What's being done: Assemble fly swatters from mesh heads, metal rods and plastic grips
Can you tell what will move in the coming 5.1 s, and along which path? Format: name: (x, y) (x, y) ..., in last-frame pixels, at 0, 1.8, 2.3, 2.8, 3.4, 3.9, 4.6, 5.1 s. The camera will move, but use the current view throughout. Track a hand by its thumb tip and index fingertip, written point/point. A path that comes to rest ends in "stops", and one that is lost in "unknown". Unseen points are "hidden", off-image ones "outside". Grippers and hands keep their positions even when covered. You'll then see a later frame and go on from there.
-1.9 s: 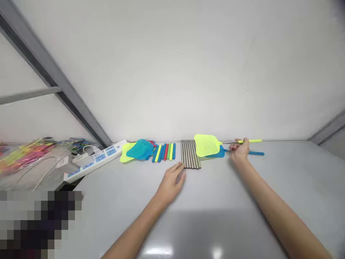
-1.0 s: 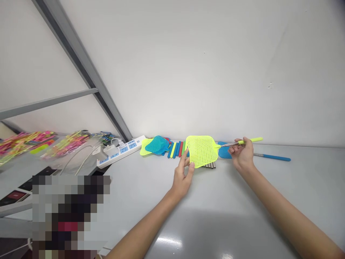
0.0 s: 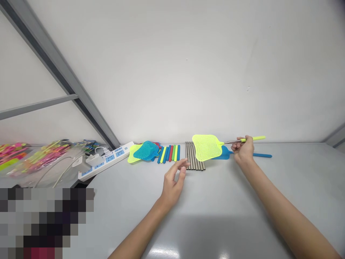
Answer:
assembled yellow fly swatter: (222, 144) (230, 149) (226, 149) stops
right hand: (246, 137)/(240, 139) (253, 146)/(247, 145) (247, 147)/(243, 150) (244, 151)/(241, 151) (191, 160)/(185, 161) (187, 166)/(182, 164) (185, 166)/(180, 165) (184, 170)/(179, 170)

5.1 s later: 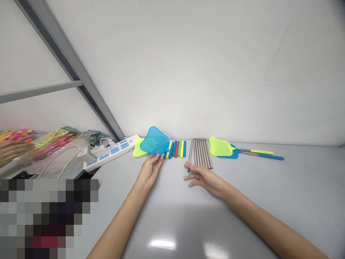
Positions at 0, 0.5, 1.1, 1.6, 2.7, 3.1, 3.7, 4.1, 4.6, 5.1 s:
blue mesh swatter head: (155, 141) (158, 143) (157, 151) (161, 152) (169, 155) stops
metal rod: (190, 155) (191, 158) (209, 185) (216, 177) (209, 167) (210, 170) (207, 173) stops
left hand: (160, 155)/(157, 154) (162, 156)/(159, 157) (166, 157)/(164, 155) (172, 160)/(171, 157) (177, 161)/(176, 156) (177, 160)/(177, 156) (178, 162)/(178, 158) (178, 162)/(178, 157) stops
right hand: (193, 167)/(186, 166) (195, 173)/(188, 169) (228, 182)/(218, 177) (226, 187)/(226, 186) (228, 175)/(224, 177) (229, 176)/(224, 178) (228, 177)/(221, 179) (228, 177)/(222, 178) (228, 177)/(225, 182) (228, 177)/(226, 184)

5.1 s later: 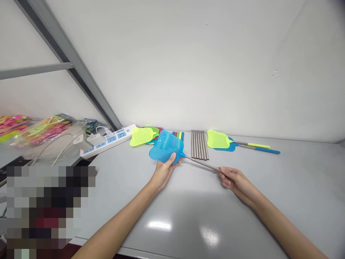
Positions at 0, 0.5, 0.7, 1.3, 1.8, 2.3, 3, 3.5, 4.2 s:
blue mesh swatter head: (166, 147) (167, 149) (167, 149) (165, 150) (167, 152) (165, 154) (162, 156) (163, 157) (158, 161)
metal rod: (203, 164) (205, 164) (205, 164) (201, 164) (204, 166) (202, 166) (196, 174) (199, 175) (197, 177)
left hand: (176, 154)/(175, 147) (177, 156)/(178, 149) (177, 156)/(179, 152) (178, 156)/(182, 153) (181, 158)/(187, 155) (180, 159)/(186, 155) (178, 159)/(188, 162) (180, 161)/(190, 164) (185, 165)/(197, 173)
right hand: (222, 168)/(220, 174) (223, 167)/(215, 172) (223, 167)/(215, 172) (217, 171)/(212, 174) (219, 170)/(214, 175) (219, 171)/(214, 178) (214, 183)/(207, 190) stops

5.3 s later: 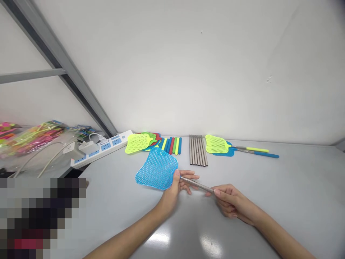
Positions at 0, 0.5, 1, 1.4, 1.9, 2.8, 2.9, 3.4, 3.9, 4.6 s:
blue mesh swatter head: (157, 169) (154, 172) (149, 181) (138, 184) (112, 189) (117, 188) (117, 188) (116, 186) (114, 187) (127, 183)
metal rod: (198, 185) (197, 185) (198, 171) (186, 166) (160, 155) (164, 154) (164, 154) (164, 154) (164, 154) (176, 161)
blue plastic grip: (180, 145) (180, 145) (180, 145) (180, 145) (180, 145) (180, 144) (181, 144) (182, 144) (187, 146) (227, 158)
left hand: (179, 170)/(193, 173) (191, 176)/(199, 183) (184, 169)/(192, 168) (173, 166)/(181, 166) (147, 158)/(155, 156) (150, 158)/(158, 155) (150, 158)/(158, 155) (150, 157)/(158, 154) (146, 158)/(158, 154) (160, 160)/(171, 161)
right hand: (216, 191)/(209, 198) (216, 190)/(207, 194) (227, 173)/(211, 174) (213, 175)/(204, 170) (182, 162)/(183, 150) (182, 156)/(188, 142) (182, 153)/(188, 140) (184, 153)/(185, 143) (194, 154)/(192, 143) (245, 159)/(243, 159)

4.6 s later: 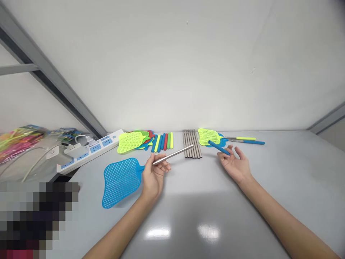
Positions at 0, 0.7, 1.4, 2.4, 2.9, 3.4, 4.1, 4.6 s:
blue mesh swatter head: (122, 181) (130, 172) (130, 174) (129, 174) (131, 174) (132, 173) stops
metal rod: (171, 155) (179, 164) (179, 161) (177, 161) (178, 163) (179, 164) (179, 162) (181, 160)
blue plastic grip: (219, 148) (219, 153) (210, 167) (221, 157) (212, 160) (211, 163) (211, 162) (213, 160)
left hand: (155, 155)/(165, 155) (164, 158)/(169, 161) (164, 157)/(171, 160) (165, 157)/(171, 160) (166, 157)/(172, 161) (166, 158)/(173, 161) (164, 157)/(173, 161) (172, 159)/(176, 160)
right hand: (235, 147)/(233, 147) (230, 146)/(237, 159) (223, 150)/(226, 153) (222, 156)/(216, 151) (219, 157)/(215, 158) (216, 159)/(212, 162) (216, 159)/(212, 161) (218, 158)/(214, 159)

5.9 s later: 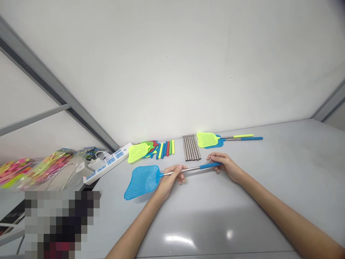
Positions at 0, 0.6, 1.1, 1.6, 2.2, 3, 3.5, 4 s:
blue mesh swatter head: (143, 181) (144, 182) (147, 187) (147, 188) (147, 190) (149, 201) (144, 202) (144, 204)
metal rod: (186, 170) (186, 169) (189, 177) (188, 176) (190, 180) (193, 185) (191, 187) (190, 189)
blue plastic grip: (211, 165) (211, 165) (211, 174) (210, 172) (213, 176) (214, 179) (212, 182) (211, 183)
left hand: (181, 166)/(187, 167) (182, 167)/(189, 168) (190, 173)/(197, 175) (187, 171)/(195, 171) (186, 171)/(198, 175) (192, 178)/(201, 192) (193, 179)/(204, 192) (194, 181)/(206, 180)
right hand: (212, 158)/(209, 160) (222, 147)/(216, 146) (221, 150)/(212, 148) (230, 145)/(223, 142) (219, 151)/(211, 152) (216, 153)/(207, 155) (213, 156)/(203, 159) (212, 157)/(203, 160)

